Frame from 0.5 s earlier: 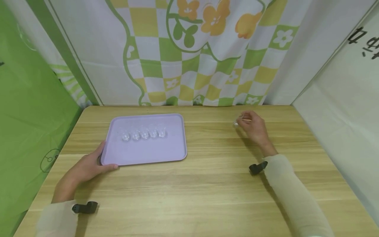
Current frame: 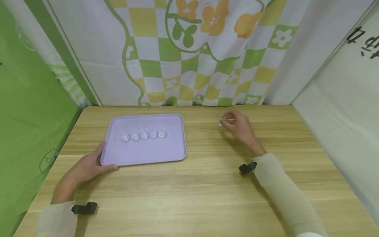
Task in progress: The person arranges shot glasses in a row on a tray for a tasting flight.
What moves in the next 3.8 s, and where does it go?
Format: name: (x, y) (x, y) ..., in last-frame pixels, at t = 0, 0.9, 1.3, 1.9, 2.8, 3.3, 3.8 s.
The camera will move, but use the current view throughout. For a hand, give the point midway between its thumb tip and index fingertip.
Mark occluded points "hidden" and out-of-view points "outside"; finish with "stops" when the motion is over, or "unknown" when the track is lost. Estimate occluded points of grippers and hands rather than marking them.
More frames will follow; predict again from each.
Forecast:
small clear shot glass: (221, 122) (192, 126) (183, 127) (175, 131) (172, 132) stops
right hand: (224, 118) (194, 123) (186, 125) (177, 129) stops

